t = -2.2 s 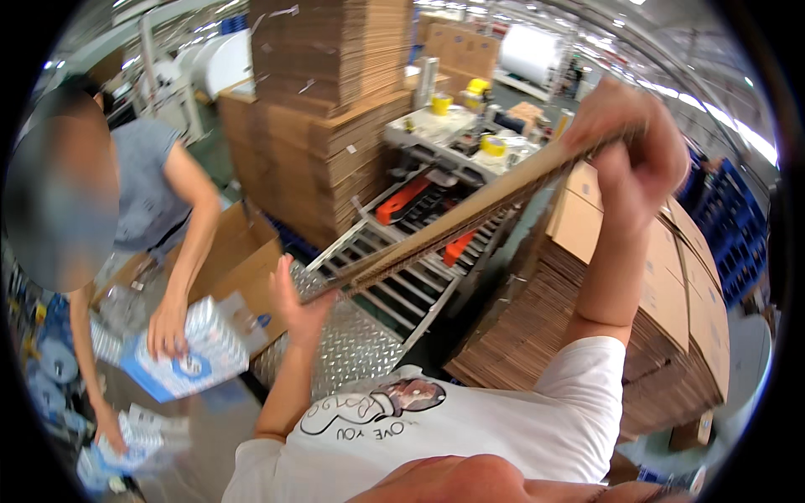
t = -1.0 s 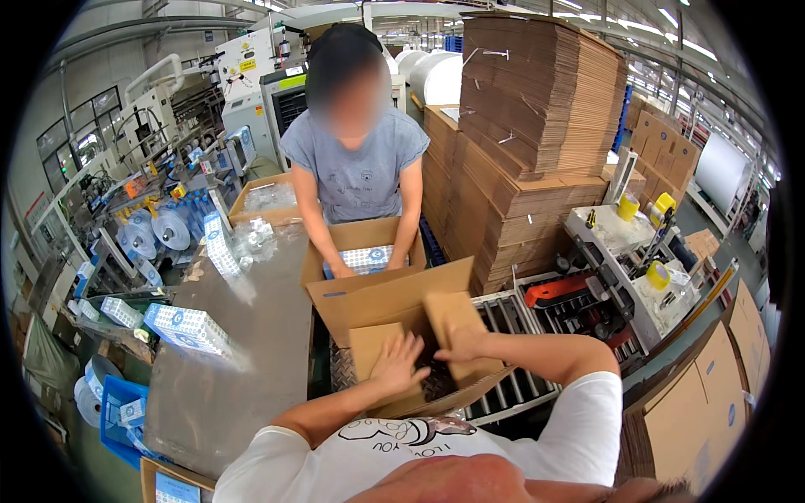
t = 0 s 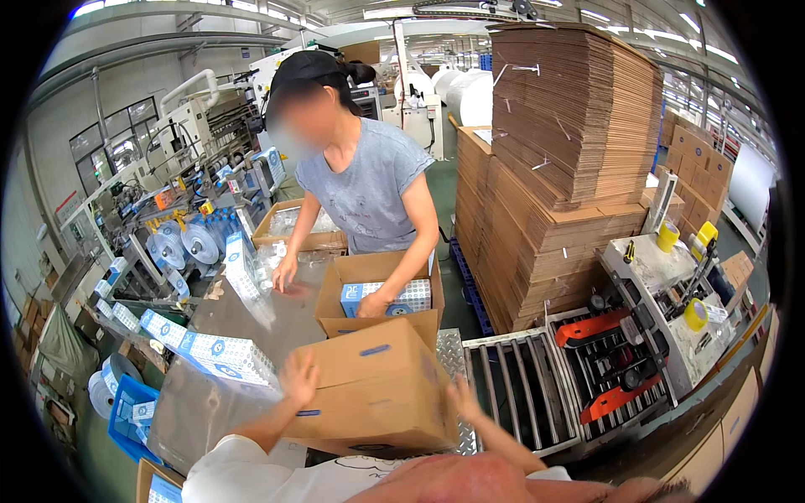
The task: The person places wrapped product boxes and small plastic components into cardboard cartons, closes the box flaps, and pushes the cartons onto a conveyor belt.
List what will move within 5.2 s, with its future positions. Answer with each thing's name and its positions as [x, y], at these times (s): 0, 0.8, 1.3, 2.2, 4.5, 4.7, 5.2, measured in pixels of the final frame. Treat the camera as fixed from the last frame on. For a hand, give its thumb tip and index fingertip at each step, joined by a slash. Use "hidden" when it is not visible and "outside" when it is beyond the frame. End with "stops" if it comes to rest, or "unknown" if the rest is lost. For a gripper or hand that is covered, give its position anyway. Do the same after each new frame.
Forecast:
brown cardboard carton: [371, 387] [398, 411] [414, 418] [290, 420] stops
blue and white wrapped tissue pack: [229, 358] [229, 358] [229, 358] [197, 403] hidden hidden hidden
blue and white wrapped tissue pack: hidden hidden hidden hidden [176, 348] [197, 350] [225, 371]
left hand: [319, 371]/[310, 352] [371, 399]/[361, 377] [366, 442]/[349, 440] [244, 432]/[222, 397] [274, 443]/[253, 434] stops
right hand: [449, 387]/[456, 375] [387, 443]/[381, 431] [473, 418]/[494, 400] [267, 417]/[241, 390] [209, 368]/[200, 353] [211, 353]/[202, 324] [247, 380]/[229, 348]

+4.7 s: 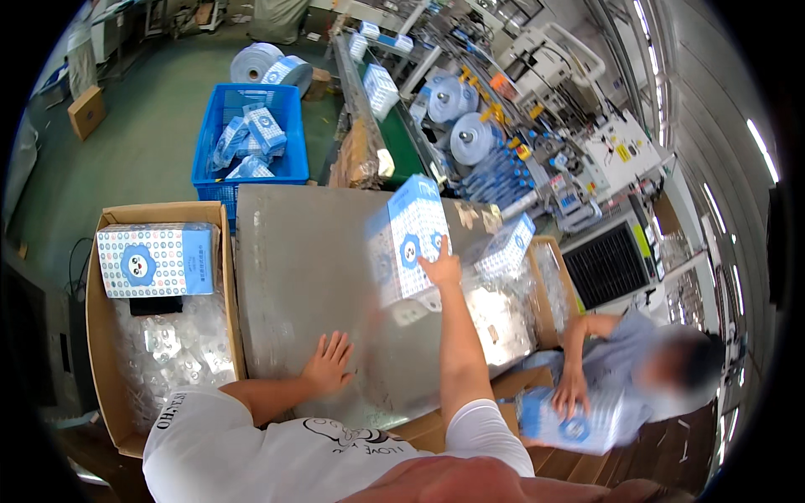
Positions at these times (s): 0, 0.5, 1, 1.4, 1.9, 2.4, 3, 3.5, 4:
blue and white wrapped tissue pack: [416, 235] [414, 292] [360, 357] [359, 356] [358, 357] [460, 471] [393, 487] [384, 491] [383, 479]
blue and white wrapped tissue pack: [380, 88] [380, 88] [380, 88] [415, 225] [418, 328] [518, 426] [453, 466] [422, 462] [419, 477]
left hand: [351, 373]/[349, 344] [352, 370]/[350, 340] [350, 377]/[391, 346] [352, 373]/[378, 347] [351, 376]/[374, 348] [435, 473]/[480, 455] [370, 494]/[394, 481] [363, 498]/[389, 481] [279, 375]/[287, 347]
right hand: [422, 259]/[450, 235] [415, 325]/[444, 291] [374, 407]/[394, 367] [423, 267]/[442, 243] [425, 356]/[454, 317] [508, 426]/[548, 383] [420, 465]/[437, 445] [402, 462]/[415, 443] [365, 428]/[364, 416]

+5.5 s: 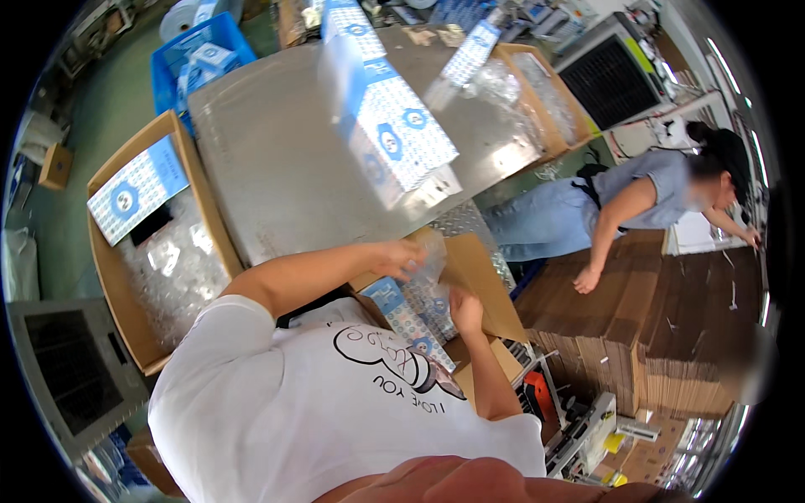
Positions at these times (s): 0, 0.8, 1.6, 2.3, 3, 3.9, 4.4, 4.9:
brown cardboard carton: [440, 314] [440, 314] [440, 314] [440, 314] [440, 314] [488, 360] [490, 370] [519, 394]
blue and white wrapped tissue pack: [400, 132] [315, 175] [346, 209] [429, 333] [431, 324] hidden hidden hidden
blue and white wrapped tissue pack: [352, 31] [352, 31] [393, 129] [498, 321] [455, 293] [492, 340] hidden hidden
left hand: [420, 253]/[420, 256] [314, 184]/[336, 147] [324, 220]/[350, 188] [416, 319]/[437, 309] [417, 299]/[444, 285] [445, 352]/[455, 332] [461, 310]/[473, 288] [478, 345]/[481, 324]
right hand: [450, 292]/[453, 290] [357, 192]/[355, 153] [445, 187]/[473, 148] [513, 373]/[541, 357] [458, 334]/[476, 308] [444, 402]/[467, 370] [471, 373]/[502, 370] [501, 373]/[523, 363]

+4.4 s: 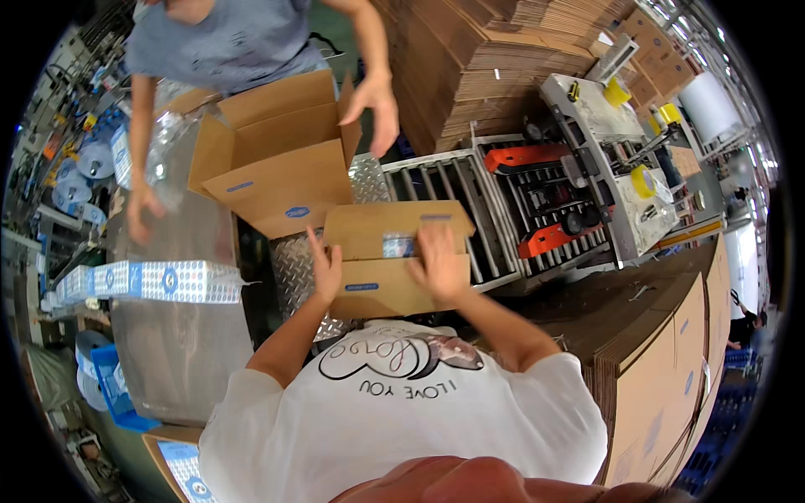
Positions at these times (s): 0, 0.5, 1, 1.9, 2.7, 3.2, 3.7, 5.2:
brown cardboard carton: [396, 258] [472, 212] [528, 184] [543, 175] [573, 226] hidden hidden hidden
brown cardboard carton: [660, 377] [660, 377] [660, 377] [660, 377] [657, 419] [674, 470] [357, 320] [347, 254]
left hand: [340, 250]/[322, 229] [392, 237]/[370, 226] [468, 194]/[441, 181] [487, 179]/[462, 172] [351, 297]/[350, 293] [352, 286]/[357, 263] [305, 290]/[293, 283] [345, 261]/[341, 243]
right hand: [413, 263]/[423, 227] [443, 217]/[442, 185] [479, 187]/[489, 170] [494, 185]/[506, 168] [602, 373]/[622, 349] [659, 425]/[653, 433] [584, 254]/[605, 243] [400, 217]/[399, 169]

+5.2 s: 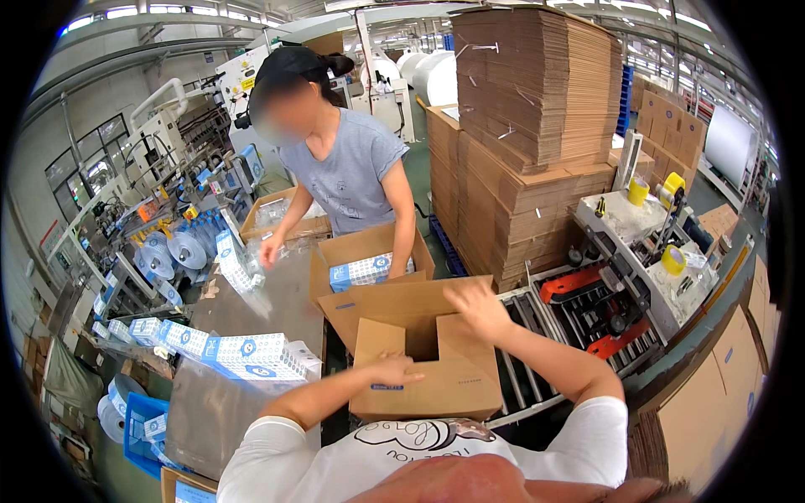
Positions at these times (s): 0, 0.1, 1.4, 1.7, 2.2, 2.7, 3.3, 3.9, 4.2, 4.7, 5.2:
brown cardboard carton: [421, 352] [419, 351] [420, 379] [428, 383] [397, 392] [331, 380] stops
blue and white wrapped tissue pack: hidden hidden [145, 337] [145, 337] [145, 337] [145, 337] [170, 398] [155, 425] [175, 417] [313, 408] hidden
blue and white wrapped tissue pack: hidden hidden hidden hidden [135, 342] [135, 342] [135, 342] [192, 370] [211, 374] [231, 368] [361, 402]
left hand: [418, 369]/[415, 358] [415, 370]/[412, 356] [376, 373]/[362, 357] [362, 412]/[354, 415] [309, 412]/[314, 414] [301, 460]/[273, 433] [260, 431]/[225, 398] [255, 437]/[232, 409] [262, 424]/[244, 397] [401, 405]/[404, 380] [382, 427]/[386, 427]
right hand: [464, 329]/[462, 291] [462, 315]/[462, 276] [426, 397]/[425, 375] [486, 380]/[498, 353] [440, 386]/[457, 364] [339, 399]/[345, 399] [261, 379]/[241, 361] [278, 358]/[253, 336] [265, 364]/[240, 333] [360, 352]/[317, 313] [372, 409]/[368, 408]

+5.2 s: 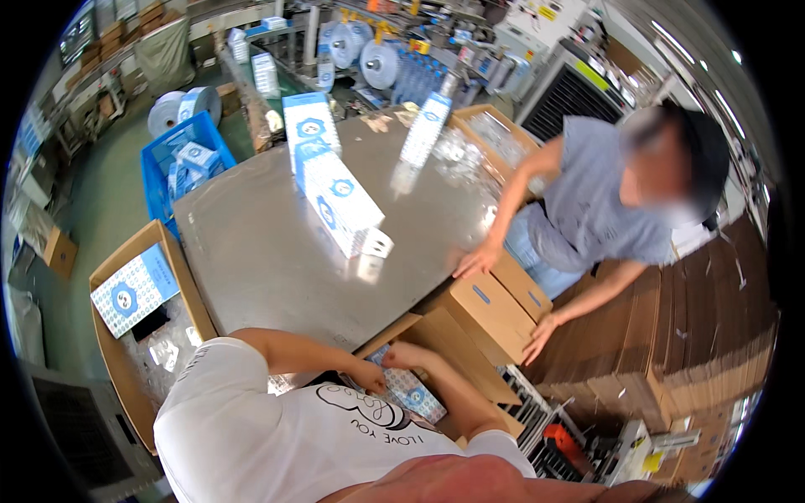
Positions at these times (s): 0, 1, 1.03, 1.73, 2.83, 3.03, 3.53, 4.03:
blue and white wrapped tissue pack: [340, 201] [287, 291] [289, 291] [296, 307] [400, 416] [389, 402] stops
blue and white wrapped tissue pack: [311, 126] [291, 181] [295, 190] [285, 235] [431, 372] [417, 377] [424, 370] [418, 378]
left hand: [379, 394]/[380, 392] [261, 304]/[276, 265] [262, 304]/[278, 265] [282, 328]/[300, 287] [383, 415]/[405, 399] [315, 334]/[321, 321] [237, 378]/[210, 369] [168, 337]/[163, 335]
right hand: [388, 371]/[385, 363] [350, 241]/[360, 213] [360, 244]/[371, 219] [345, 271]/[349, 226] [423, 382]/[420, 355] [418, 381]/[415, 353] [419, 388]/[415, 383] [402, 362]/[401, 350]

